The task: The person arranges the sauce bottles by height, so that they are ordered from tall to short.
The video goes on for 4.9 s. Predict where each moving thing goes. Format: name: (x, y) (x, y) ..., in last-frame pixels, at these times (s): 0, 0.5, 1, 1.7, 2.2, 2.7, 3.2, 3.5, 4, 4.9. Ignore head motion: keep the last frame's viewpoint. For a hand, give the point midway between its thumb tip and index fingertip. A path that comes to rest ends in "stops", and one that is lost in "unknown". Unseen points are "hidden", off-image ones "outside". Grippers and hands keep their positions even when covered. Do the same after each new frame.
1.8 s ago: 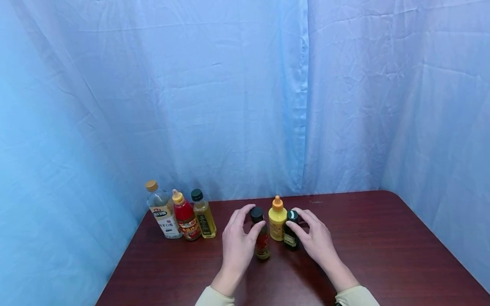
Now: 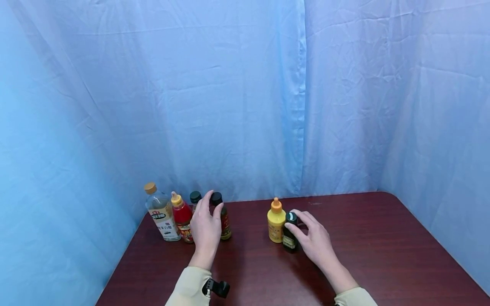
left hand: (223, 196) (222, 197) (221, 198) (221, 196) (229, 196) (257, 198) (278, 200) (280, 202) (282, 203) (275, 204)

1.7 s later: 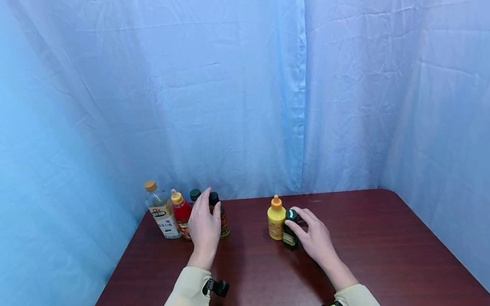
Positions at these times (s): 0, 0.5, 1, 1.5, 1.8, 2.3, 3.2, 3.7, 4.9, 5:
yellow mustard squeeze bottle: (276, 218) (276, 218) (276, 218) (276, 218) (276, 218) (278, 219) (273, 220) (260, 218) (240, 218) (240, 218)
left hand: (221, 194) (228, 193) (257, 196) (278, 198) (280, 200) (282, 201) (275, 202) (262, 200) (243, 203) (243, 203)

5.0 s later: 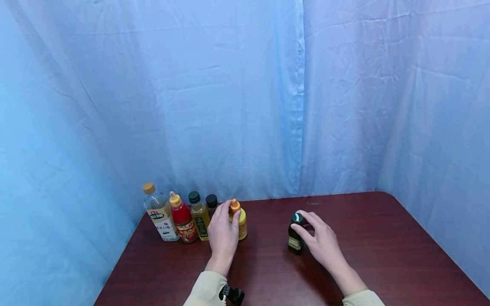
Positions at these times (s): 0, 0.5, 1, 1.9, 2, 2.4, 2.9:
small dark green bottle: (296, 234) (295, 234) (296, 234) (296, 233) (296, 233) (292, 233) (278, 229)
right hand: (296, 218) (296, 218) (297, 218) (297, 218) (297, 218) (292, 218) (278, 213)

